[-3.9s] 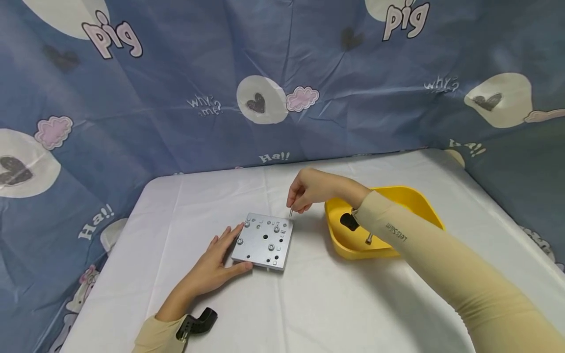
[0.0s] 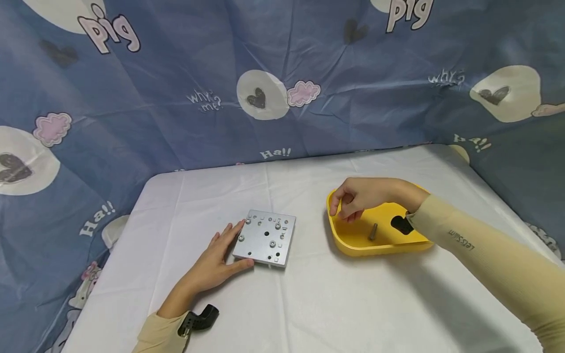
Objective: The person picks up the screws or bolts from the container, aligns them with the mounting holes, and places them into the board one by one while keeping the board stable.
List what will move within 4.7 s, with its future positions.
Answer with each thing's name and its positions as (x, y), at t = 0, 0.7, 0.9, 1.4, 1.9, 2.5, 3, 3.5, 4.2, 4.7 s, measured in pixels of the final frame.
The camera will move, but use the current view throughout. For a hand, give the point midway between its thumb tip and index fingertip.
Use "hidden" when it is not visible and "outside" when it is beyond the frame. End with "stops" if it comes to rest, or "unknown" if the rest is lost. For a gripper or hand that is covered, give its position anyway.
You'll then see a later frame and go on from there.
long silver bolt: (373, 232) hidden hidden hidden hidden (353, 219) (351, 219) (348, 211) (329, 195) (307, 196)
right hand: (331, 218) (359, 232) (362, 236) (359, 237) (356, 229) (355, 220) (353, 219) (350, 213) (333, 197) (310, 195)

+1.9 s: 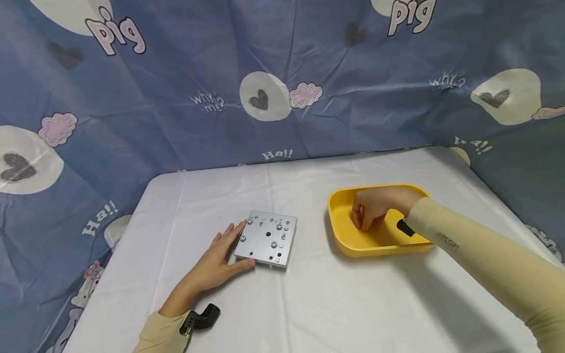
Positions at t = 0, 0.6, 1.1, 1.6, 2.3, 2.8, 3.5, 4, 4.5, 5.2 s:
long silver bolt: hidden (354, 219) (353, 219) (349, 212) (330, 195) (308, 196) (283, 211) (273, 225) (267, 227) (264, 228)
right hand: (357, 230) (356, 221) (354, 219) (351, 214) (334, 198) (311, 196) (283, 205) (272, 216) (265, 220) (260, 223)

